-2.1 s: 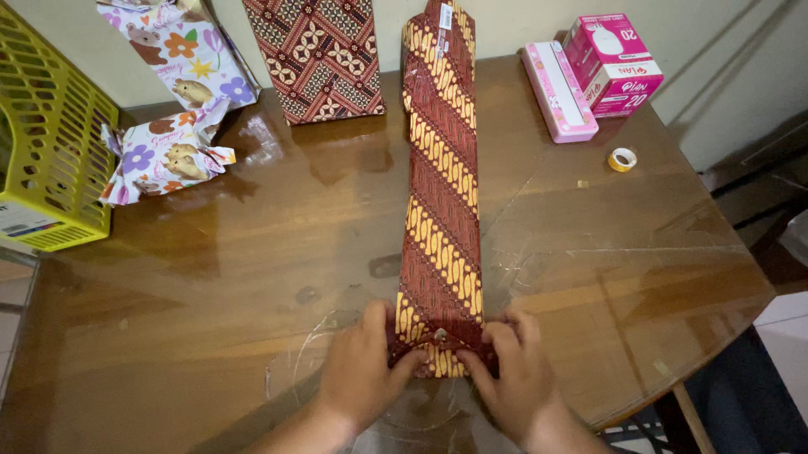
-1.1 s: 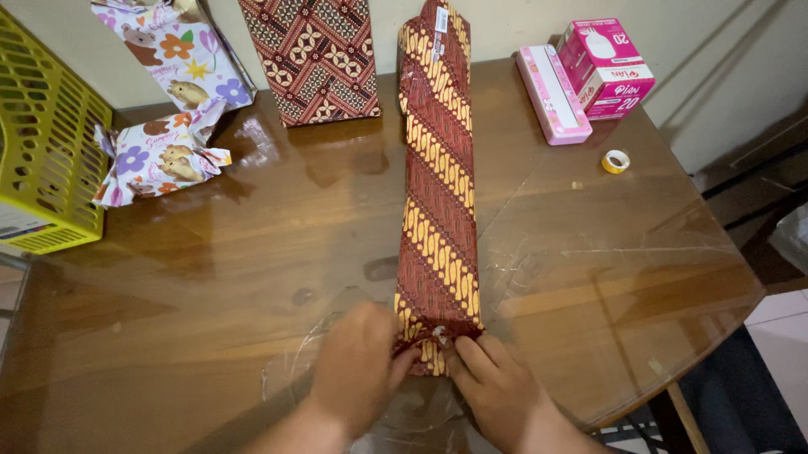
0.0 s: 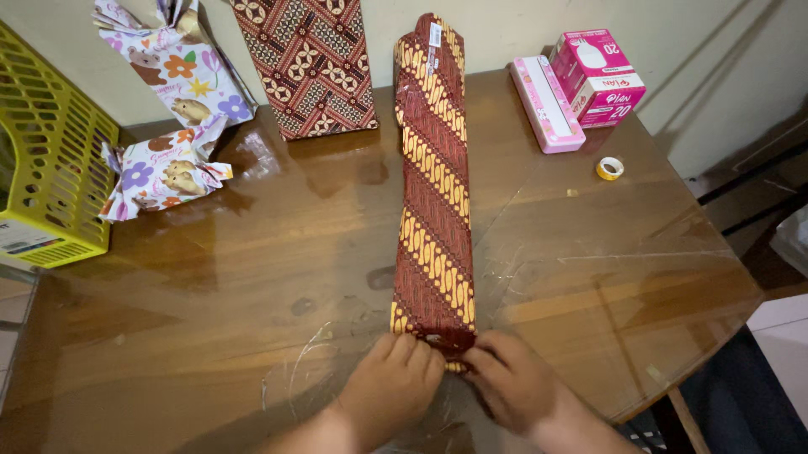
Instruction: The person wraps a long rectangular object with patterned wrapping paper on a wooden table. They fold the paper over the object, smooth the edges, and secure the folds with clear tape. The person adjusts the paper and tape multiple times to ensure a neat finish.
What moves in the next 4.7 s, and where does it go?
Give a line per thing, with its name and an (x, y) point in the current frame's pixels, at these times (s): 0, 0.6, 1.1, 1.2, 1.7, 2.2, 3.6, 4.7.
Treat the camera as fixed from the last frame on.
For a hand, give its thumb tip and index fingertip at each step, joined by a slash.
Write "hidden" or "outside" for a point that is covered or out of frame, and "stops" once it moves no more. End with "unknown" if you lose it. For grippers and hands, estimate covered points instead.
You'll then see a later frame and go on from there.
long package in maroon and yellow striped batik paper: (436, 194) (434, 189) (436, 187) (436, 188) (437, 188) (439, 187) (425, 215) (424, 213)
left hand: (431, 378)/(429, 359) (426, 341)/(412, 322) (423, 323)/(415, 294) (424, 334)/(416, 297) (421, 363)/(410, 330) (423, 383)/(430, 367) (293, 352)/(272, 325) (280, 417)/(273, 358)
right hand: (468, 376)/(462, 354) (472, 342)/(473, 327) (466, 319)/(474, 285) (466, 323)/(475, 285) (463, 374)/(468, 335) (468, 378)/(463, 353) (345, 419)/(312, 399) (368, 380)/(329, 290)

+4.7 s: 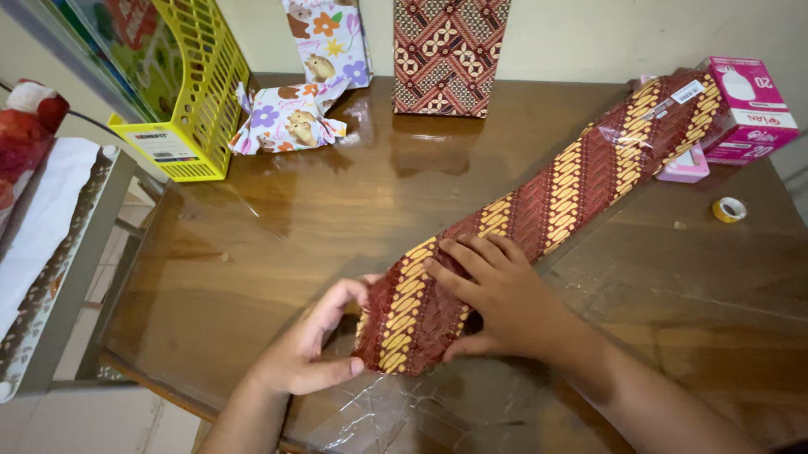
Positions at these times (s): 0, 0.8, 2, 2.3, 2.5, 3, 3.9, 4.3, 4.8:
long package in maroon and yellow striped batik paper: (540, 212) (533, 214) (530, 214) (531, 216) (530, 216) (519, 199) (530, 209) (533, 205) (534, 201)
left hand: (360, 366)/(366, 312) (359, 309)/(358, 284) (354, 323)/(348, 303) (361, 326)/(352, 299) (364, 334)/(344, 324) (396, 367)/(377, 318) (448, 405)/(465, 382) (455, 401)/(478, 385) (459, 386)/(476, 371)
right hand: (441, 358)/(426, 264) (429, 352)/(427, 262) (432, 350)/(426, 267) (413, 408)/(393, 335) (408, 418)/(390, 335) (451, 403)/(417, 344) (513, 427)/(500, 401) (513, 407)/(511, 398) (502, 403)/(507, 388)

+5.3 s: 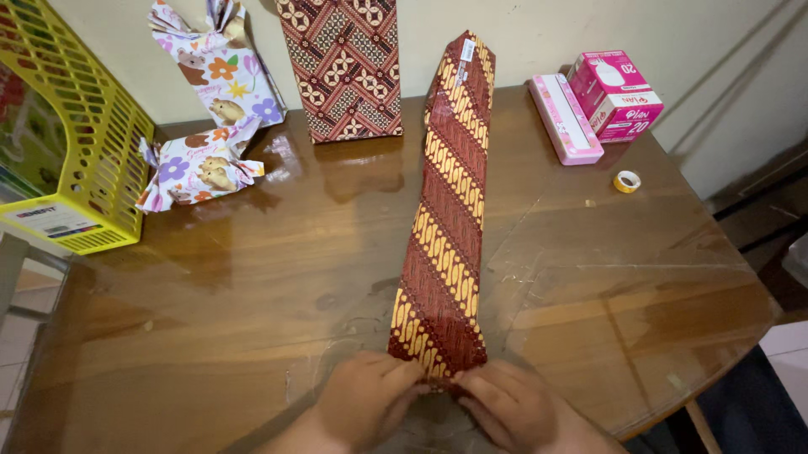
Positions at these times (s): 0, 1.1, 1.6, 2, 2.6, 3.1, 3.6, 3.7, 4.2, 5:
left hand: (422, 392)/(413, 378) (430, 400)/(442, 369) (420, 380)/(441, 354) (425, 397)/(433, 370) (418, 360)/(433, 339) (423, 359)/(428, 333) (428, 339)/(426, 321) (431, 340)/(425, 323) (419, 332)/(430, 309) (422, 339)/(420, 296)
right hand: (465, 402)/(462, 379) (493, 397)/(475, 370) (472, 402)/(463, 354) (479, 409)/(463, 358) (479, 364)/(462, 337) (459, 370)/(461, 345) (470, 345)/(478, 333) (469, 348)/(474, 335) (465, 329)/(481, 291) (456, 347)/(449, 295)

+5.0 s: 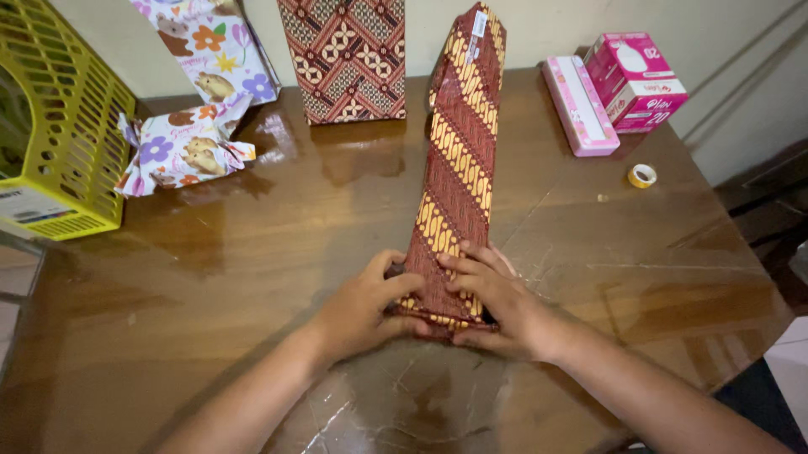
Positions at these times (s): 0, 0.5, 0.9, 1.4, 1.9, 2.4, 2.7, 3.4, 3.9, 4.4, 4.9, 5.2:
long package in maroon and yellow striped batik paper: (457, 184) (458, 183) (462, 193) (453, 202) (450, 209) (446, 204) (451, 203) (450, 208) (443, 205) (443, 198) (425, 212) (409, 210)
small yellow tape roll: (641, 175) (641, 175) (641, 175) (641, 175) (641, 175) (641, 175) (641, 175) (641, 175) (641, 175) (601, 201) (558, 227) (342, 398)
left hand: (423, 333)/(422, 288) (414, 318)/(395, 299) (397, 395)/(395, 338) (377, 396)/(373, 353) (379, 387)/(372, 335) (390, 418)/(363, 363) (404, 429)/(385, 414) (377, 420)/(366, 413) (422, 394)/(378, 313) (404, 392)/(374, 307) (317, 383)/(306, 360) (295, 408)/(291, 381)
right hand: (458, 342)/(453, 288) (464, 324)/(481, 307) (463, 411)/(455, 392) (449, 416)/(412, 406) (455, 416)/(406, 413) (450, 438)/(407, 409) (464, 424)/(414, 402) (438, 383)/(416, 333) (448, 349)/(436, 297) (629, 171)/(636, 141) (559, 237)/(555, 214) (369, 375)/(340, 381)

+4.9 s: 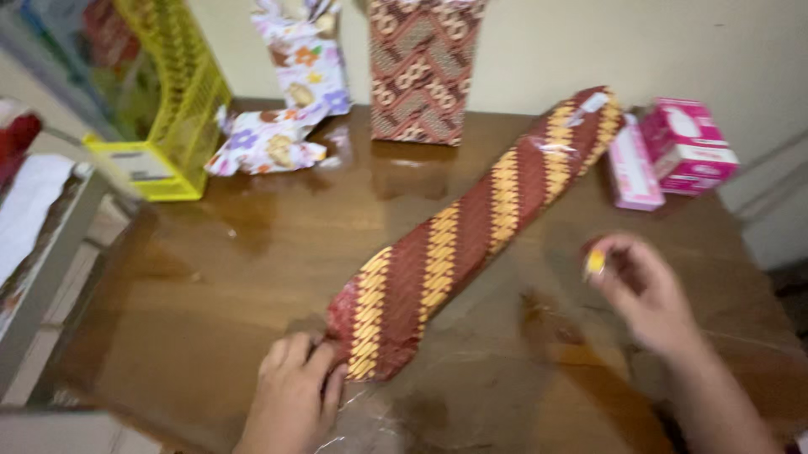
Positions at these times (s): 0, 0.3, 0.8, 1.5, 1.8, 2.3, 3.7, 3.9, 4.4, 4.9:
long package in maroon and yellow striped batik paper: (467, 230) (455, 224) (441, 225) (466, 224) (463, 215) (493, 200) (507, 193) (502, 195) (507, 189) (513, 188)
small yellow tape roll: (595, 262) (380, 376) (363, 353) (343, 325) (395, 284) hidden hidden hidden hidden (481, 259)
left hand: (344, 369)/(338, 346) (323, 386)/(323, 360) (307, 416)/(311, 398) (328, 411)/(334, 378) (346, 373)/(346, 349) (419, 290)/(423, 279) (424, 223)/(415, 217) (433, 288)/(408, 263) (454, 309)/(443, 251) (445, 298)/(435, 244)
right hand: (593, 273)/(593, 251) (396, 367)/(370, 367) (353, 352)/(321, 357) (350, 329)/(336, 312) (401, 284)/(395, 278) (442, 331)/(449, 294) (450, 300)/(482, 312) (446, 298)/(480, 313) (459, 302)/(479, 318) (486, 264)/(494, 249)

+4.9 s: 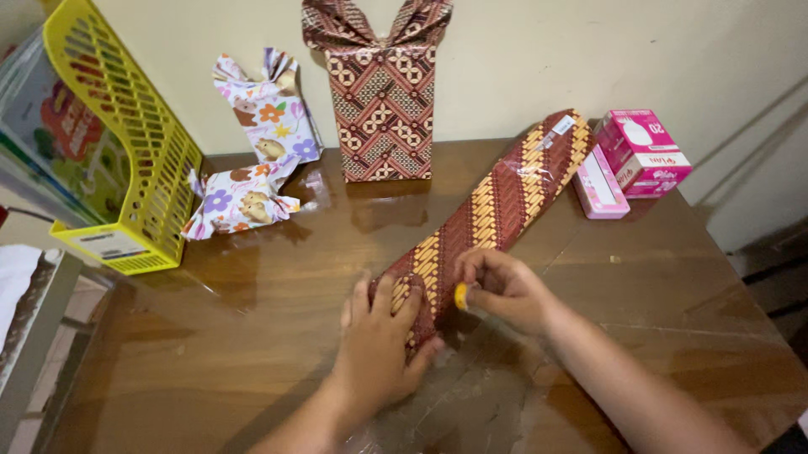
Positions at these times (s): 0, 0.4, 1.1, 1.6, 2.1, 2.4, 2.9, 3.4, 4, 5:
long package in maroon and yellow striped batik paper: (482, 224) (483, 221) (469, 252) (465, 255) (466, 259) (466, 258) (466, 262) (466, 261) (470, 257) (477, 250)
small yellow tape roll: (462, 296) (425, 261) (403, 288) hidden hidden hidden hidden (529, 330) stops
left hand: (432, 342)/(415, 288) (442, 337)/(416, 290) (398, 333)/(404, 319) (405, 362)/(397, 341) (409, 376)/(397, 339) (410, 375)/(397, 340) (409, 380)/(397, 337) (407, 379)/(397, 337) (403, 378)/(400, 331) (382, 346)/(399, 331)
right hand: (468, 301)/(473, 285) (430, 257)/(433, 250) (401, 283)/(391, 275) (499, 359)/(498, 350) (503, 391)/(499, 377) (511, 381)/(503, 372) (511, 362)/(494, 344) (486, 395)/(485, 381) (490, 394)/(482, 382) (481, 399)/(480, 390)

